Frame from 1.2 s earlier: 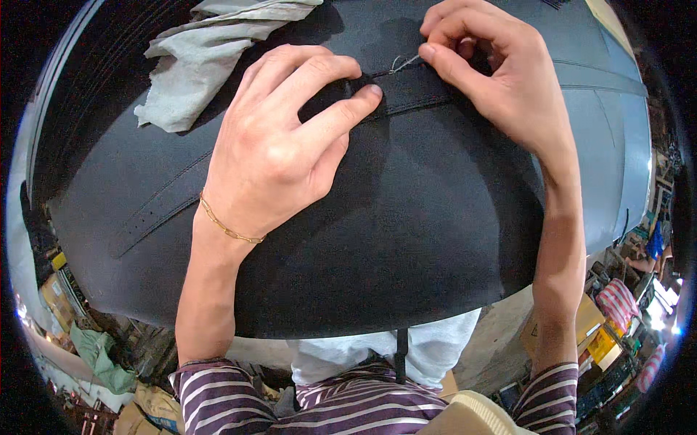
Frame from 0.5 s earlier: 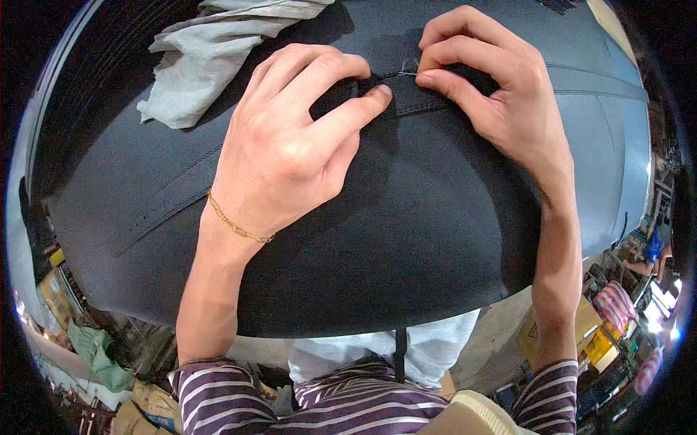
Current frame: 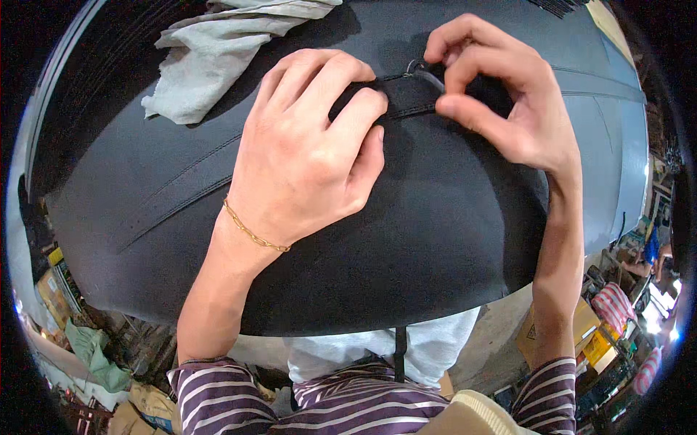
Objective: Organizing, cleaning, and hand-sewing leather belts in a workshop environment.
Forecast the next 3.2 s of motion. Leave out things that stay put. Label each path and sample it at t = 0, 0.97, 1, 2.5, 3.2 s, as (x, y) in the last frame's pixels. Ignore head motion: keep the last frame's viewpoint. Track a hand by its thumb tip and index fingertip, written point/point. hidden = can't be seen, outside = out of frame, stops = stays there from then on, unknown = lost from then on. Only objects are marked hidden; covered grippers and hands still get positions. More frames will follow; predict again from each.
grey cloth rag: (218, 52) (218, 52) (218, 52) (218, 52) outside
small dark green tool: hidden hidden hidden (611, 196) (627, 229)
left hand: (360, 126)/(382, 95) (368, 126)/(394, 94) (368, 125)/(395, 93) (404, 65)/(403, 53) (240, 19)/(240, 2)
right hand: (443, 102)/(455, 92) (444, 86)/(449, 75) (446, 81)/(452, 70) (616, 207)/(619, 206) (629, 238)/(628, 223)

